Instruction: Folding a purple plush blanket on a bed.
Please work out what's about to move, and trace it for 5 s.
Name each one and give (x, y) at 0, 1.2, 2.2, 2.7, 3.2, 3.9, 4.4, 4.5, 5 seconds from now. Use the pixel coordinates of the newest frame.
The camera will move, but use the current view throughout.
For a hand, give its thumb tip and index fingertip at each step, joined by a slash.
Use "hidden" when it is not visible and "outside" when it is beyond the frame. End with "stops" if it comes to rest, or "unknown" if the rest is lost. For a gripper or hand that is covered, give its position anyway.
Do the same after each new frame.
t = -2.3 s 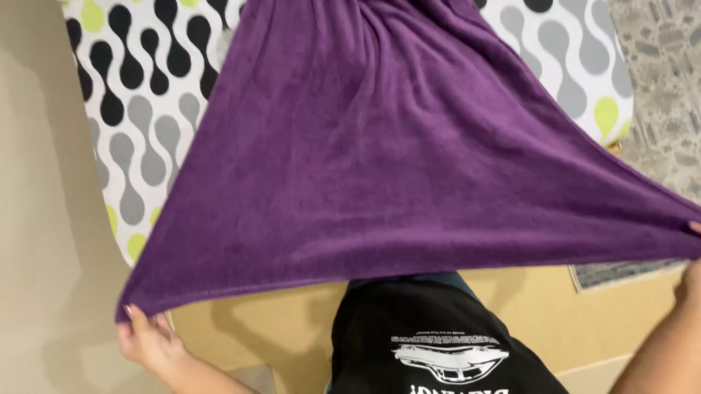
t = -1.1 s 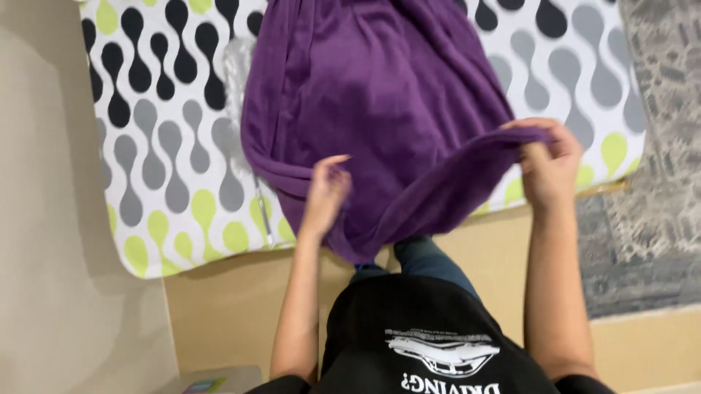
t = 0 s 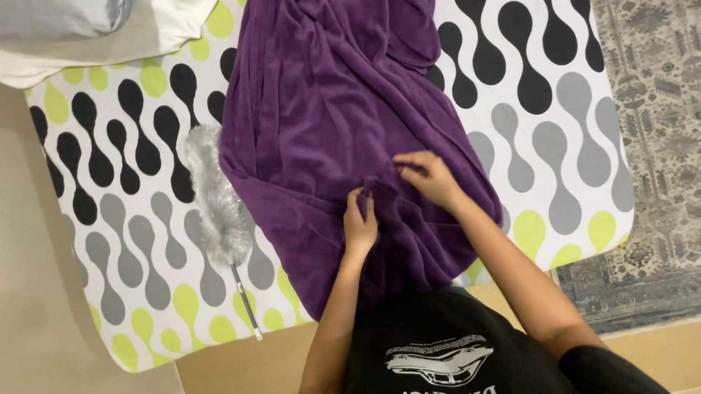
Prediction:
purple plush blanket: (350, 148) (375, 125) (375, 137) (373, 113) (373, 172) (381, 148) outside (480, 81) (392, 122)
left hand: (373, 198)/(366, 191) (335, 201)/(322, 198) (352, 252)/(316, 229) (303, 207)/(292, 207) (243, 314)/(255, 303) (264, 215)/(258, 219) (13, 222)/(22, 180) (183, 255)/(200, 250) (222, 256)/(233, 251)
right hand: (403, 171)/(398, 158) (485, 174)/(482, 170) (446, 210)/(462, 190) (426, 204)/(476, 171) (504, 242)/(542, 239) (500, 183)/(504, 188) unknown

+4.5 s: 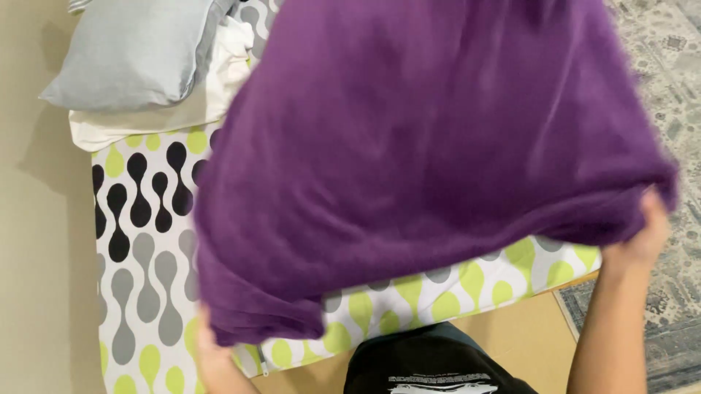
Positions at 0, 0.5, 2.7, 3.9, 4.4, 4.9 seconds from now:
purple plush blanket: (422, 142) (373, 184) (380, 188) (380, 176) (378, 178) (371, 176)
left hand: (201, 302)/(215, 301) (233, 309)/(243, 306) (181, 339)/(168, 326) (343, 241)/(326, 223) (354, 246)/(329, 228) (398, 248)/(383, 232)
right hand: (649, 192)/(639, 162) (576, 268)/(577, 261) (608, 122)/(577, 136) (331, 245)/(345, 231) (351, 248)/(347, 224) (397, 148)/(380, 180)

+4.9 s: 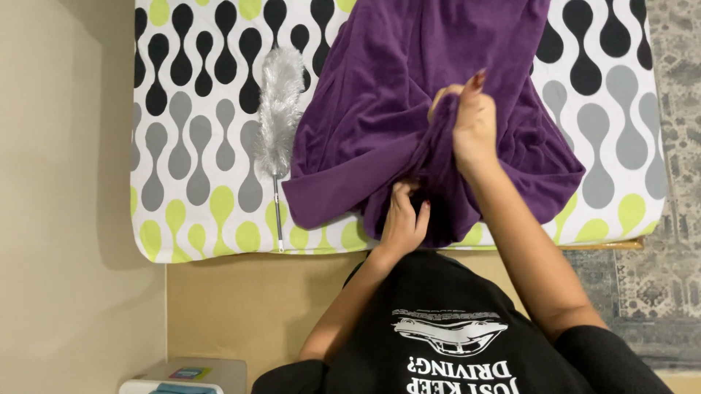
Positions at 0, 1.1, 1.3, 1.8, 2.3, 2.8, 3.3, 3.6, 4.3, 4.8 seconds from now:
purple plush blanket: (427, 115) (438, 129) (438, 132) (433, 130) (441, 131) (444, 130) (423, 165) (421, 158) (389, 118) (420, 135)
left hand: (427, 204)/(417, 182) (352, 217)/(364, 201) (351, 230)/(363, 226) (336, 223)/(359, 205) (344, 214)/(334, 198) (300, 206)/(291, 168) (340, 297)/(315, 275) (336, 253)/(310, 231) (324, 178)/(330, 171) (315, 227)/(334, 208)
right hand: (477, 80)/(438, 118) outside outside outside outside (700, 131)/(676, 143) (488, 267)/(525, 266) (480, 238)/(530, 227) (396, 209)/(388, 205) (446, 249)/(463, 237)

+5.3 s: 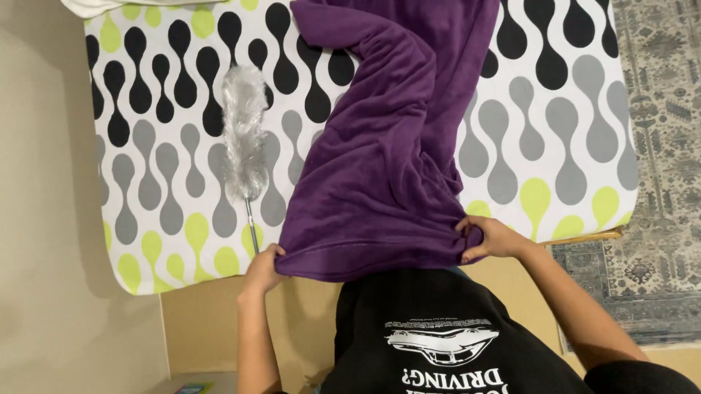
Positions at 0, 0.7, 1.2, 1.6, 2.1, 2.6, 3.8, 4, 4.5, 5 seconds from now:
purple plush blanket: (389, 137) (410, 78) (408, 133) (410, 143) (408, 144) (416, 168) (397, 181) (386, 189) (389, 184) (394, 183)
left hand: (287, 271)/(281, 252) (230, 139)/(227, 133) (332, 217)/(312, 209) (336, 198)/(316, 190) (318, 212)/(320, 195) (299, 254)/(296, 238) (284, 258)/(286, 249) (278, 278)/(287, 274) (305, 255)/(298, 262) (302, 252)/(299, 256)
right hand: (463, 258)/(462, 229) (601, 80)/(608, 74) (497, 220)/(505, 208) (494, 187)/(485, 194) (506, 184)/(504, 182) (515, 246)/(519, 235) (468, 268)/(471, 264) (450, 297)/(450, 288) (422, 252)/(440, 240) (389, 270)/(399, 266)

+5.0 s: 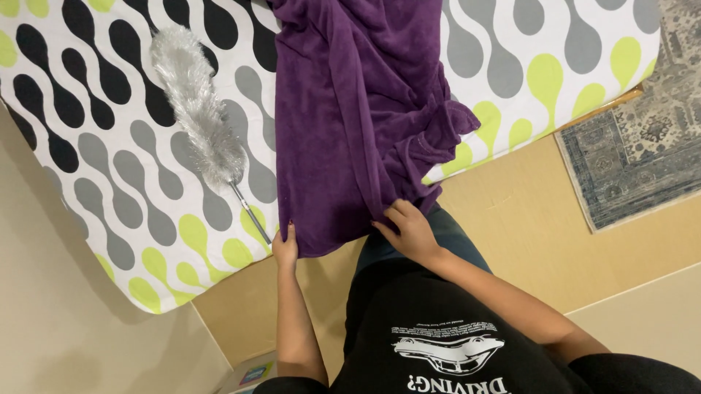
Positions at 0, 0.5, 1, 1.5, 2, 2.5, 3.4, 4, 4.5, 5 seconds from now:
purple plush blanket: (361, 120) (358, 128) (364, 124) (357, 123) (354, 123) (361, 151) (360, 155) (363, 151) (365, 96) (373, 75)
left hand: (291, 224)/(290, 227) (274, 238)/(277, 233) (293, 211)/(293, 214) (287, 212)/(289, 214) (271, 236)/(281, 235) (282, 286)/(281, 272) (277, 277)/(280, 279) (286, 278)/(290, 275) (306, 235)/(292, 222) (292, 172)/(281, 173)
right hand: (378, 224)/(388, 216) (416, 199)/(421, 187) (384, 207)/(400, 186) (401, 208)/(416, 191) (437, 211)/(448, 198) (468, 240)/(465, 224) (480, 231)/(468, 228) (476, 230)/(471, 221) (446, 186)/(442, 179) (423, 151)/(426, 154)

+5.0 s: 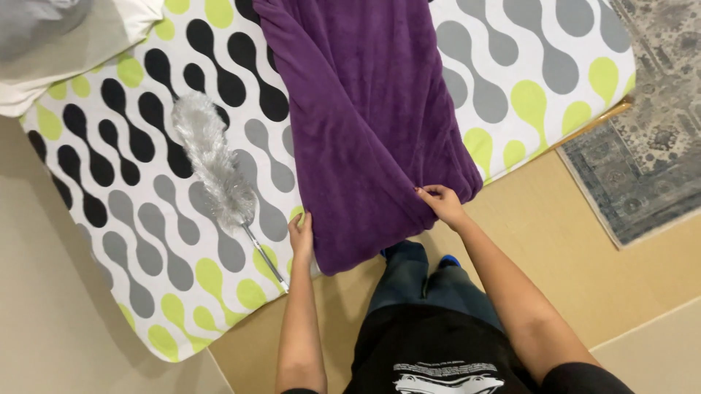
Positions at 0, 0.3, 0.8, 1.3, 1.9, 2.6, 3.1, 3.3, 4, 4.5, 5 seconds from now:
purple plush blanket: (372, 126) (364, 113) (350, 122) (346, 105) (348, 86) (342, 92) (351, 106) (361, 111) (376, 132) (372, 139) (372, 142)
left hand: (305, 215)/(296, 216) (303, 212)/(308, 211) (301, 225)/(294, 228) (394, 191)/(372, 187) (440, 196)/(432, 206) (387, 182)/(370, 166) (404, 205)/(388, 186) (359, 196)/(345, 184) (313, 195)/(309, 197) (328, 214)/(317, 216) (327, 252)/(328, 251)
right hand: (422, 188)/(425, 191) (459, 179)/(452, 176) (423, 227)/(426, 221) (420, 251)/(424, 248) (393, 123)/(392, 118) (376, 135)/(378, 118) (439, 122)/(439, 112) (422, 137)/(446, 113) (462, 208)/(466, 210) (468, 220)/(470, 212) (500, 234)/(501, 234)

